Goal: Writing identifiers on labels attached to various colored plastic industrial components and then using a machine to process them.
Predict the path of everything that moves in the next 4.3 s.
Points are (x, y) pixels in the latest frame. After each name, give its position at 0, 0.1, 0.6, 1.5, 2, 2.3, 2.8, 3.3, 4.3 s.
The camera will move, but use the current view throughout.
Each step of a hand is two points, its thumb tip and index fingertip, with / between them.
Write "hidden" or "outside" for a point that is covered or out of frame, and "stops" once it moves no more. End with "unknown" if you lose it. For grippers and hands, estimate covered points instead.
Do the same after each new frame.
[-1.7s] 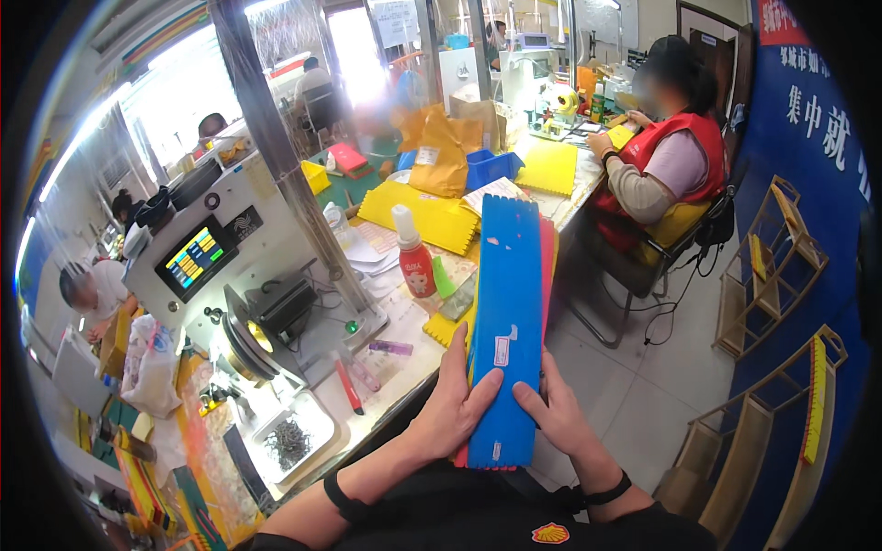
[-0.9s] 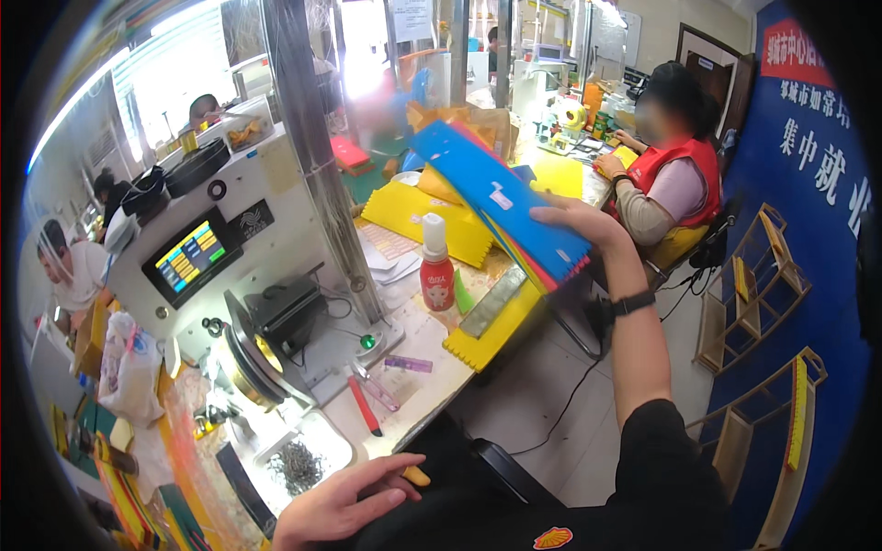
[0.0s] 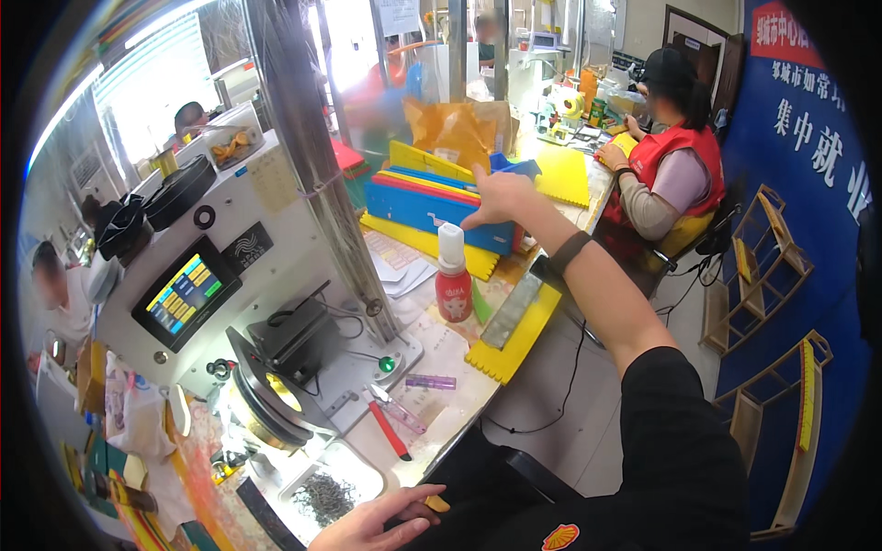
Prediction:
stack of colored plastic boards with blue top: (438, 214) (436, 214) (437, 177) (426, 228) stops
thin white pen-like stick: hidden hidden (485, 152) (481, 176) (530, 205) (574, 235) (459, 393) hidden hidden
left hand: (426, 520)/(442, 486) (425, 522)/(440, 489) (413, 525)/(429, 494) (416, 520)/(429, 489) (412, 529)/(426, 501) (404, 536)/(414, 500) outside/(326, 542) outside outside
right hand: (466, 227)/(483, 181) (467, 231)/(485, 184) (464, 189)/(486, 170) (456, 210)/(489, 194) (569, 152)/(559, 158) (542, 251)/(535, 246) (465, 399)/(467, 384) (438, 404)/(440, 411) (435, 403)/(441, 407)

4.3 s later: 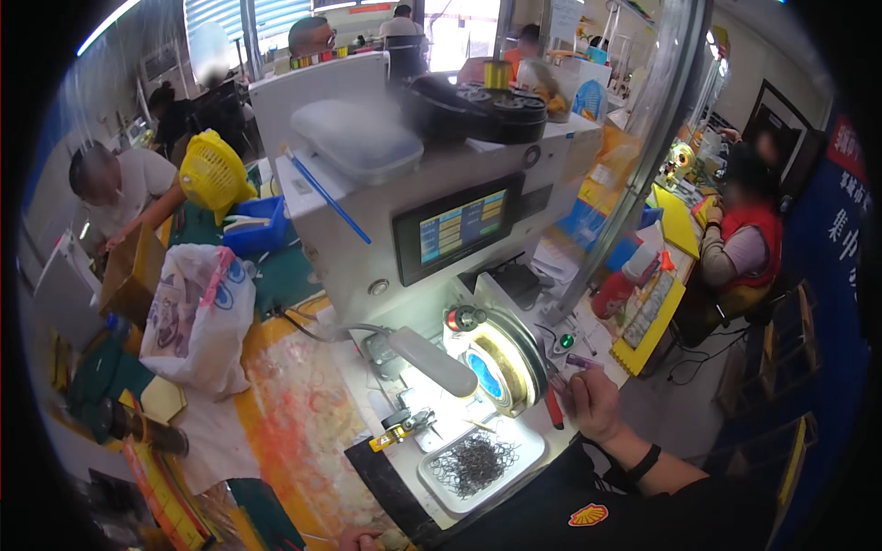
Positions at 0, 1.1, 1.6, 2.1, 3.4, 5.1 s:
left hand: (363, 537)/(374, 532) (340, 511)/(353, 512) (347, 520)/(363, 521) (353, 495)/(363, 485) (311, 414)/(319, 403) unknown
right hand: (571, 383)/(572, 387) (569, 377)/(571, 381) (587, 381)/(590, 382) (616, 358)/(621, 351) (491, 263)/(481, 227) (626, 373)/(668, 309)

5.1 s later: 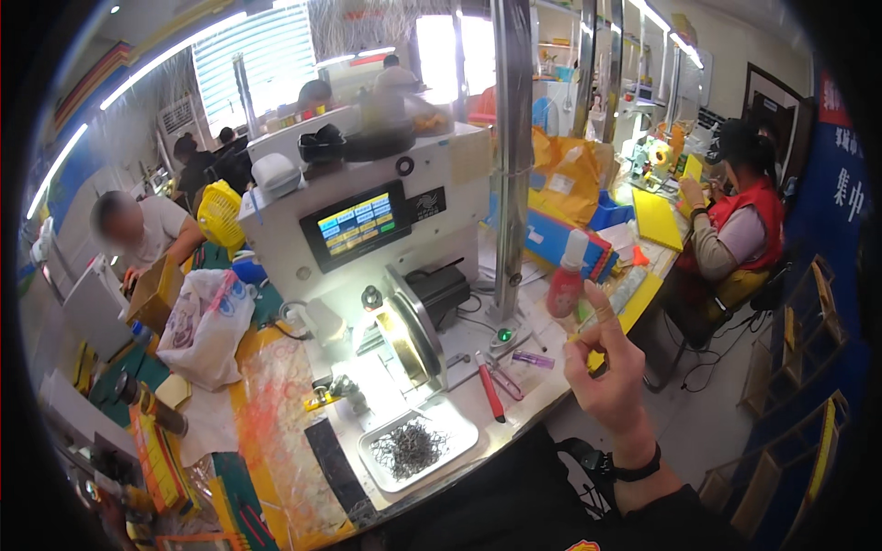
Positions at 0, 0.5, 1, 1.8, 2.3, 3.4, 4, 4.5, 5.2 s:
green paper note: hidden hidden (592, 303) (592, 315) (373, 401) (349, 375) (344, 385) (312, 420) (378, 410)
right hand: (562, 357)/(592, 282) (573, 338)/(597, 272) (663, 307)/(693, 264) (597, 335)/(607, 326) (407, 441)/(405, 413) (368, 401)/(355, 385) (363, 366)/(367, 349) (360, 370)/(354, 349) (393, 383)/(395, 372)

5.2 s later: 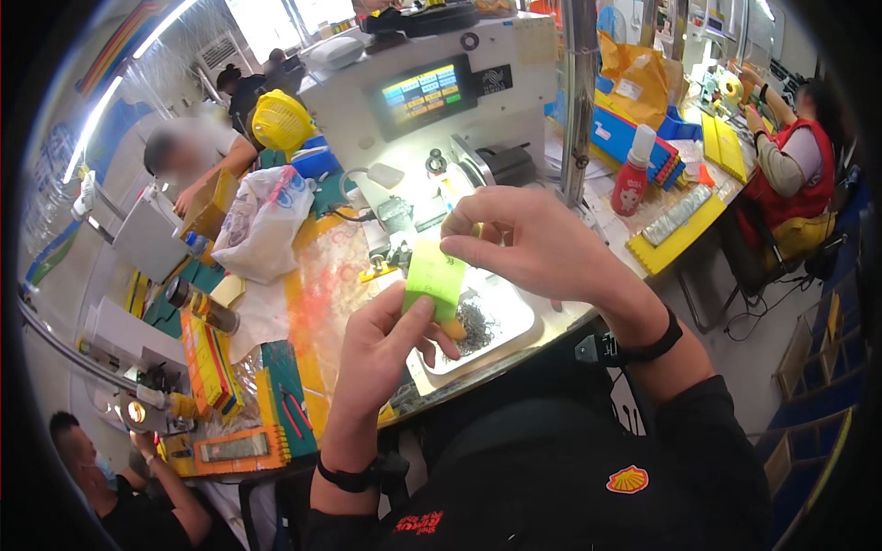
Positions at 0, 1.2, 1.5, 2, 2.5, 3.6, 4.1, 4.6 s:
green paper note: (434, 280) (722, 199) (719, 195) (731, 174) stops
left hand: (414, 294)/(447, 298) (491, 330)/(503, 331) (512, 315)/(519, 317) (514, 304)/(522, 302) (513, 301)/(520, 302) (519, 302)/(526, 302) (514, 305)/(519, 305) (512, 306)/(518, 305)
right hand: (452, 245)/(456, 238) (729, 208)/(728, 206) (730, 202)/(730, 202) (739, 177)/(740, 179) (734, 176)/(732, 179) stops

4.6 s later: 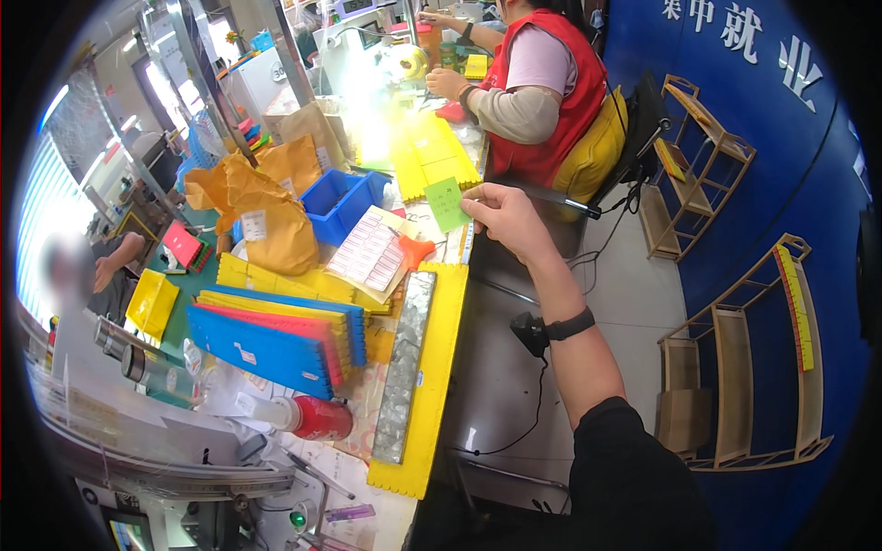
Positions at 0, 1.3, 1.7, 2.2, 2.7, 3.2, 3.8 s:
green paper note: (446, 204) (446, 213) (448, 224) (445, 256) (434, 273) (436, 256) (434, 274)
right hand: (463, 203)/(460, 203) (461, 214)/(459, 215) (463, 224)/(462, 227) (461, 253)/(458, 254) (448, 269)/(447, 268) (454, 250)/(454, 249) (443, 251)/(443, 245)

